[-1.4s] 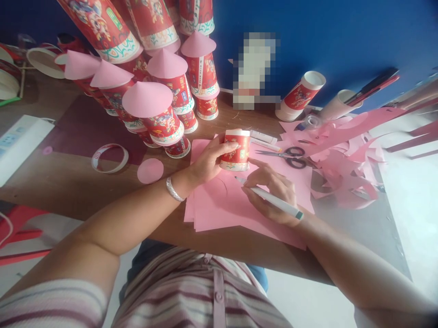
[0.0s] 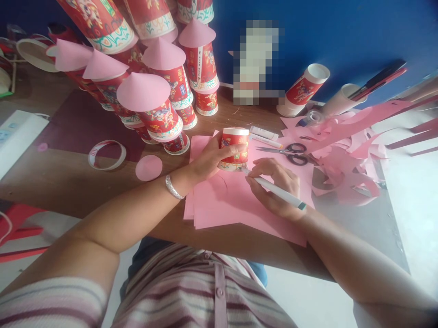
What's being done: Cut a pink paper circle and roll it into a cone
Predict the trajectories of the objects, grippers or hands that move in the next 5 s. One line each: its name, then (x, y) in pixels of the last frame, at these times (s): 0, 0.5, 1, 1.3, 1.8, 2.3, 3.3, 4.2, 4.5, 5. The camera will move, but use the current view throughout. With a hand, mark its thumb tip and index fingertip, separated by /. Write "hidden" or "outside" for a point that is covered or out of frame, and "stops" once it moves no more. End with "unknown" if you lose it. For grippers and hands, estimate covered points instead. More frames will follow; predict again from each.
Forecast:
white marker with green end: (277, 190) (276, 195) (274, 194) (275, 190) (291, 175) (270, 167) (261, 171) (286, 182) (300, 182) (291, 189)
left hand: (249, 146)/(242, 144) (248, 146)/(241, 144) (251, 150)/(243, 139) (252, 151)/(245, 138) (244, 138)/(243, 137) (242, 135)/(240, 130) (234, 133)/(242, 138) (232, 135)/(234, 143) (237, 135)/(238, 140) (244, 141)/(242, 143)
right hand: (251, 176)/(250, 180) (247, 180)/(247, 183) (246, 178)/(246, 183) (246, 179)/(247, 181) (265, 162)/(263, 166) (244, 166)/(250, 156) (244, 167)/(246, 165) (264, 167)/(257, 152) (271, 161)/(266, 154) (258, 175)/(259, 178)

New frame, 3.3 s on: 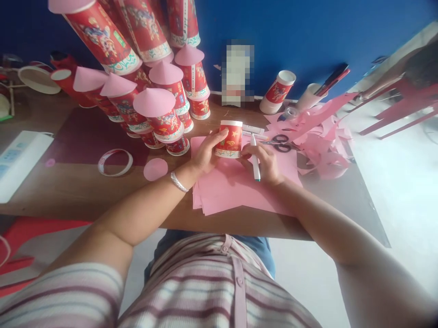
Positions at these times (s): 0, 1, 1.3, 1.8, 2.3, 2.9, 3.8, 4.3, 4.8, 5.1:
white marker with green end: (255, 159) (274, 161) (283, 158) (278, 165) (271, 172) stops
left hand: (229, 128)/(235, 134) (227, 131)/(229, 138) (231, 130)/(232, 135) (237, 134)/(236, 138) (239, 136)/(238, 138) (240, 137)/(238, 136) stops
right hand: (240, 157)/(241, 156) (256, 152)/(248, 142) (260, 146)/(256, 141) (252, 159)/(253, 162) (249, 162)/(251, 163) stops

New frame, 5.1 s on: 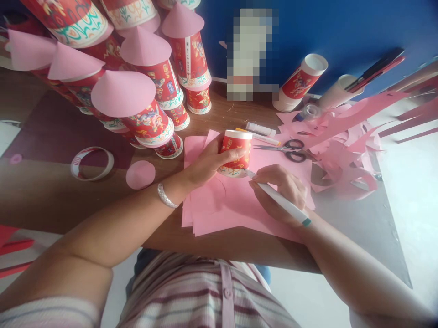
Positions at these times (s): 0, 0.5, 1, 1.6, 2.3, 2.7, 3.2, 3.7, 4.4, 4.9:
white marker with green end: (279, 199) (280, 201) (278, 200) (278, 200) (279, 201) (278, 199) (283, 201) (280, 202) (278, 202) (288, 203)

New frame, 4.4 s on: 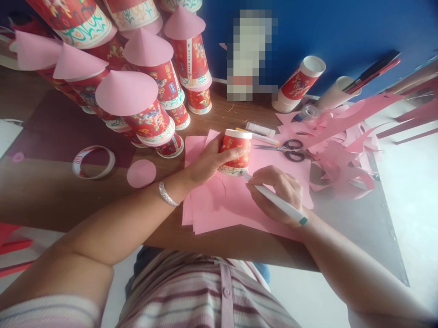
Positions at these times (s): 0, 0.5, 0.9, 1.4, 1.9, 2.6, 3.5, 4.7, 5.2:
white marker with green end: (276, 200) (286, 200) (287, 197) (285, 196) (281, 190) (284, 198) (278, 201) stops
left hand: (246, 148)/(245, 142) (249, 150)/(245, 143) (240, 140)/(241, 141) (239, 139)/(241, 139) (236, 135)/(245, 135) (239, 137)/(241, 139) (244, 146)/(246, 144) stops
right hand: (254, 179)/(253, 188) (257, 181)/(258, 187) (261, 177)/(259, 180) (261, 177)/(257, 176) (259, 175)/(253, 167) (259, 179)/(255, 181) (254, 180)/(254, 185) stops

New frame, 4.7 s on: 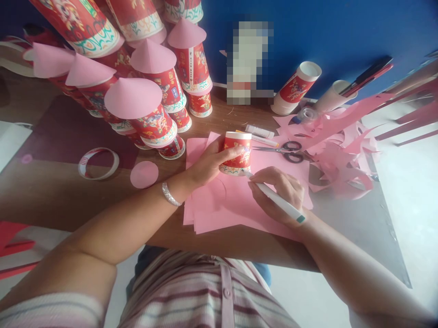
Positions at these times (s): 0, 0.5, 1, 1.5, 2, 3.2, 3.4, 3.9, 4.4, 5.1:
white marker with green end: (276, 200) (276, 201) (276, 200) (276, 200) (278, 199) (275, 201) (276, 202) (285, 199) (276, 204) (279, 201)
right hand: (254, 179)/(253, 184) (254, 179)/(252, 185) (254, 179)/(251, 185) (252, 181)/(252, 188) (255, 180)/(254, 185) (253, 180)/(251, 187) (253, 182)/(253, 187) (258, 183)/(259, 188) (249, 190)/(248, 196) (256, 182)/(255, 186)

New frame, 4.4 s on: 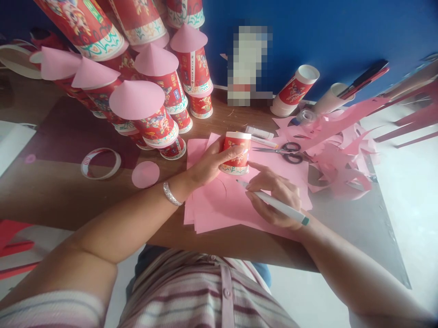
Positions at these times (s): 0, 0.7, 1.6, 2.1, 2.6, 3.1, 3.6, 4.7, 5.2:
right hand: (249, 190)/(248, 195) (256, 182)/(254, 186) (252, 180)/(249, 186) (252, 180)/(251, 185) (252, 180)/(250, 187) (251, 181)/(250, 189) (251, 182)/(249, 188) (251, 181)/(249, 189) (254, 185)/(251, 191)

